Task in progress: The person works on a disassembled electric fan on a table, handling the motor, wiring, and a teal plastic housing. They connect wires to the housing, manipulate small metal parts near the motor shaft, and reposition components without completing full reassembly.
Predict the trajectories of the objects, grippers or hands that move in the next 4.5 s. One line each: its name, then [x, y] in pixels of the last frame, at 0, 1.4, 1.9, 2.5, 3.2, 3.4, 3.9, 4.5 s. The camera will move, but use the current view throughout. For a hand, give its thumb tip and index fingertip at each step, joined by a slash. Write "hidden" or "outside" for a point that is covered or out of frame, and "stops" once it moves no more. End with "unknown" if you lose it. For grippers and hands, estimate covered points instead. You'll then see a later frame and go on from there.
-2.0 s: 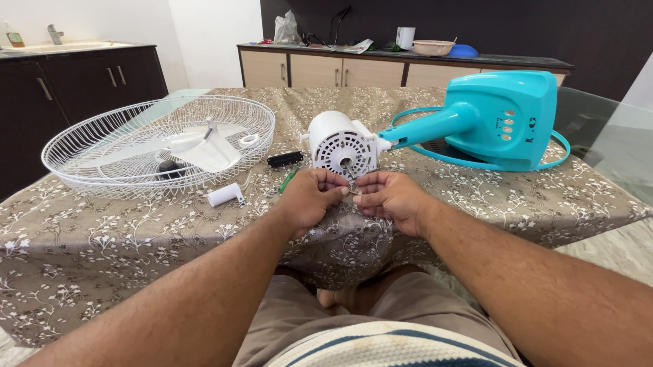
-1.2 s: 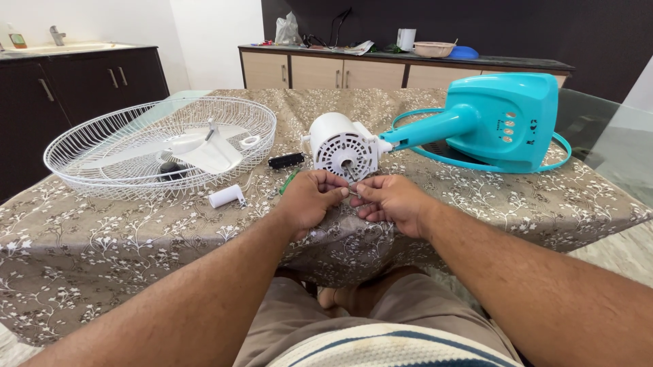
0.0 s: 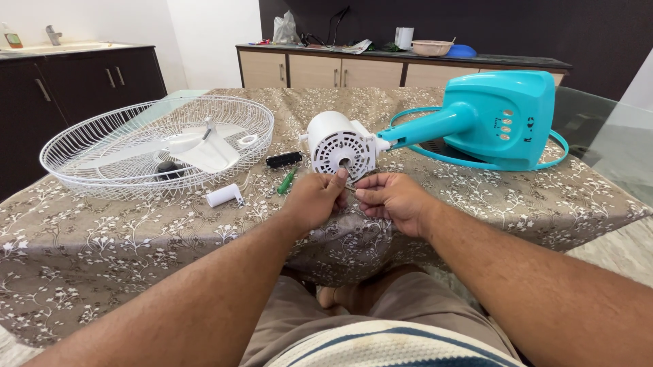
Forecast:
teal fan stand: [486, 118] [486, 118] [486, 118] [486, 118] [486, 118] [492, 114] [488, 104] [480, 104]
small metal bolt: [349, 188] [349, 191] hidden hidden hidden hidden [384, 97] [388, 112]
left hand: [347, 170]/[343, 202] [343, 190]/[345, 188] [341, 183]/[344, 185] [327, 168]/[333, 186] [333, 152]/[333, 168] [337, 119]/[335, 135] [381, 91]/[378, 92] [384, 112]/[384, 107]
right hand: [359, 193]/[358, 189] [356, 194]/[356, 191] [366, 185]/[362, 186] [394, 174]/[386, 169] [417, 135]/[409, 153] [430, 118]/[407, 149] [407, 120]/[402, 140] [408, 115]/[400, 132]

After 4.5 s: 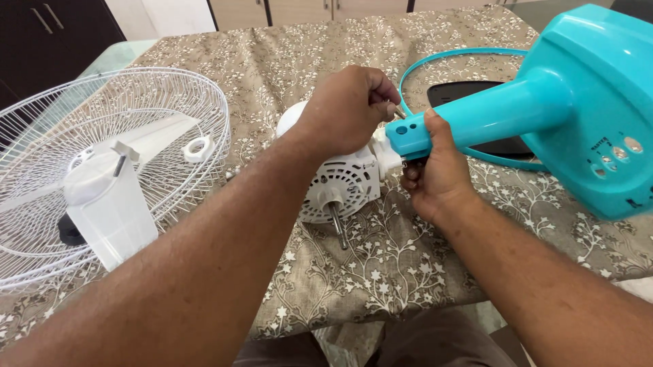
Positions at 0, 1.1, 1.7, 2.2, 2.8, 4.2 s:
small metal bolt: [399, 112] [394, 133] hidden hidden hidden hidden
left hand: [393, 113]/[391, 103] [392, 128]/[396, 119] [382, 133]/[410, 127] [383, 139]/[392, 130] [379, 136]/[395, 132] [327, 195]/[257, 167]
right hand: [431, 112]/[416, 137] [423, 117]/[411, 139] [428, 115]/[413, 144] [445, 110]/[418, 149] [414, 171]/[404, 166] [420, 121]/[407, 139]

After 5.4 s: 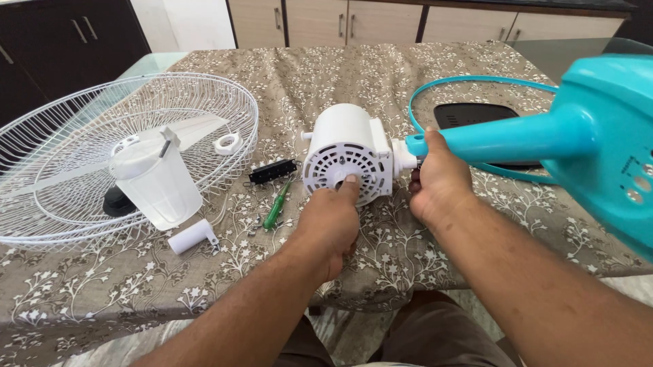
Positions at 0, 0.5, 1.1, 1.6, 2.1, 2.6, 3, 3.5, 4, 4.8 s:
teal fan stand: [587, 143] [581, 160] [563, 144] [564, 146] [570, 145] stops
white fan motor: [347, 154] [349, 149] [343, 141] stops
left hand: [352, 177]/[363, 205] [358, 170]/[363, 199] [347, 171]/[348, 193] [357, 178]/[356, 205] [297, 196]/[283, 195] [278, 211]/[267, 193] [329, 197]/[320, 190] [415, 231]/[413, 228] [415, 167]/[420, 176] [414, 152]/[422, 165]
right hand: [432, 129]/[424, 144] [432, 132]/[423, 145] [421, 125]/[413, 143] [418, 132]/[406, 152] [406, 186]/[398, 171] [406, 176]/[400, 170] [408, 167]/[403, 168] [418, 171]/[409, 154] [417, 172]/[411, 174] [425, 164]/[427, 168]

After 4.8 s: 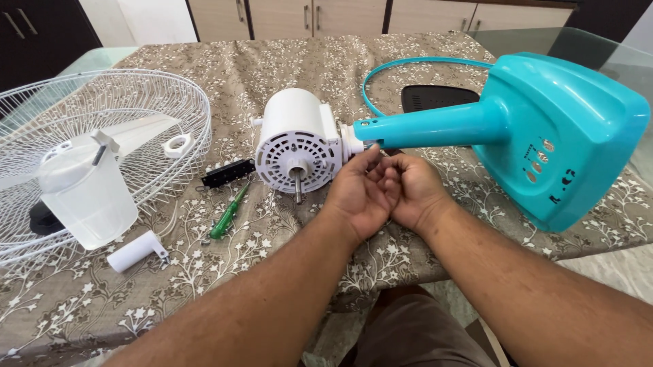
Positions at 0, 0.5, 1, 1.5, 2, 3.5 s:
green screwdriver: [230, 213] [230, 213] [230, 213] [230, 213] [230, 213] [223, 168]
left hand: [374, 146]/[382, 159] [370, 147]/[379, 157] [366, 146]/[375, 157] [366, 147]/[370, 161] [336, 141]/[360, 144] [365, 139]/[372, 164]
right hand: [386, 157]/[388, 161] [387, 157]/[389, 160] [388, 153]/[380, 155] [390, 150]/[383, 156] [309, 156]/[324, 149] [221, 180]/[214, 164]

